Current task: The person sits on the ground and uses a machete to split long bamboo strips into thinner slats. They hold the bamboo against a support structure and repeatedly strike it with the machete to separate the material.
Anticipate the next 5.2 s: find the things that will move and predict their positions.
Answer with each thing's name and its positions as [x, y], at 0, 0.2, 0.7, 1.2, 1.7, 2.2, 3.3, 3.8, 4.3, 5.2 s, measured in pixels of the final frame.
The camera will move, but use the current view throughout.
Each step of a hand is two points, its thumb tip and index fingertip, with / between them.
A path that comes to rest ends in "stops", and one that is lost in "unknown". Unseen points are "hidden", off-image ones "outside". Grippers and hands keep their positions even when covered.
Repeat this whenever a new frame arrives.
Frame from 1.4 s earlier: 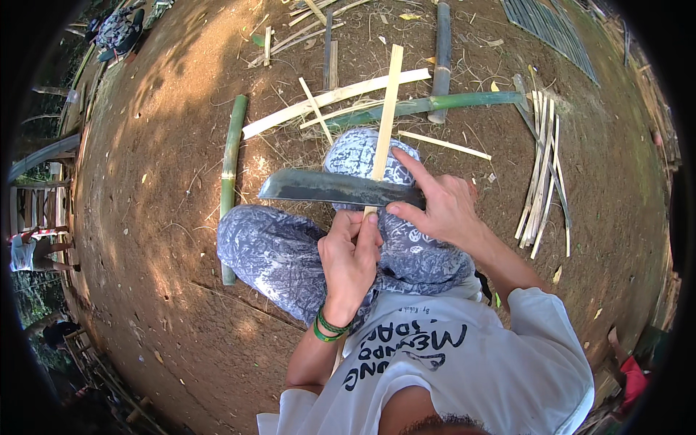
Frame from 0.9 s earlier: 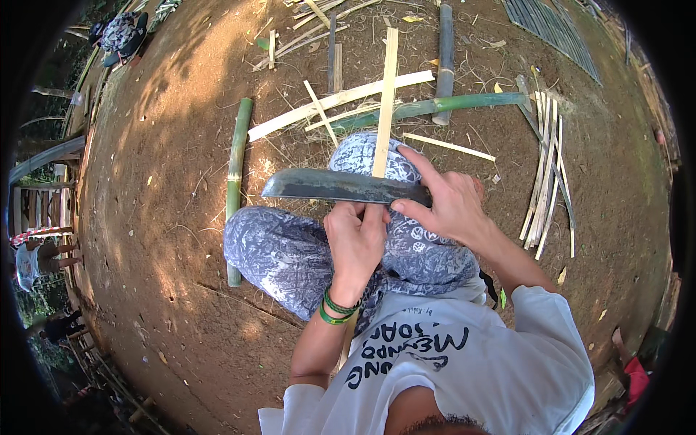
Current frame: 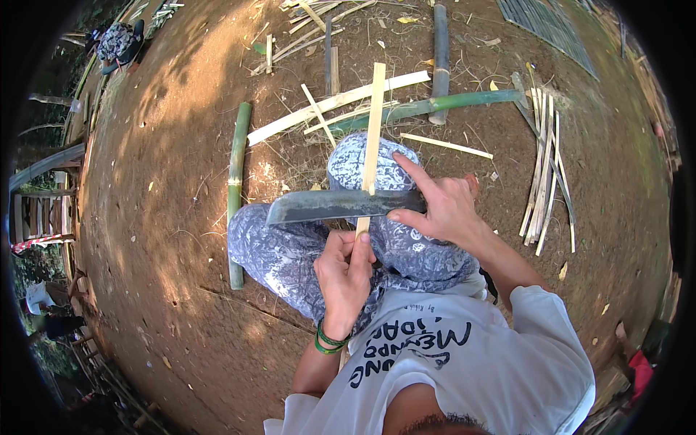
dark steel machete: [353, 203] [398, 103] [352, 197] [350, 197] [352, 213] [352, 218] [355, 201] [355, 201] [359, 204] [448, 66]
long pale bamboo strip: [364, 215] [359, 270] [377, 189] [373, 202] [364, 229] [359, 256] [377, 210] [378, 231] [375, 261] [350, 316]
left hand: [365, 238]/[363, 246] [357, 289]/[356, 296] [376, 204]/[381, 216] [373, 220]/[373, 228] [365, 250]/[363, 258] [359, 277]/[357, 285] [375, 235]/[375, 243] [378, 248]/[375, 256] [375, 279]/[372, 287] [349, 333]/[345, 340]
right hand: [392, 216]/[401, 159] [435, 141]/[444, 118] [393, 211]/[402, 153] [389, 213]/[399, 152] [389, 224]/[396, 157] [389, 231]/[404, 160] [397, 219]/[410, 162] [394, 217]/[406, 149] [401, 219]/[414, 152] [465, 127]/[458, 116]

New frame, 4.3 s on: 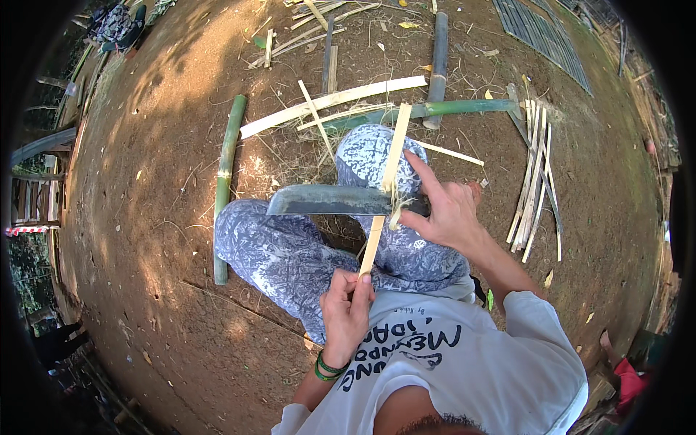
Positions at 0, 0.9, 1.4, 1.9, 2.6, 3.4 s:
dark steel machete: [355, 200] [451, 71] [401, 75] [439, 57] [352, 202] [358, 190]
long pale bamboo strip: [368, 259] [338, 315] [354, 288] [348, 242] [370, 204] [378, 217]
left hand: [367, 277]/[363, 285] [337, 333]/[333, 339] [348, 309]/[343, 314] [349, 271]/[342, 245] [371, 211]/[381, 235] [379, 234]/[383, 240]
right hand: [395, 218]/[412, 151] [464, 130]/[457, 120] [414, 152]/[419, 161] [469, 123]/[455, 112] [390, 220]/[398, 162] [399, 210]/[404, 155]

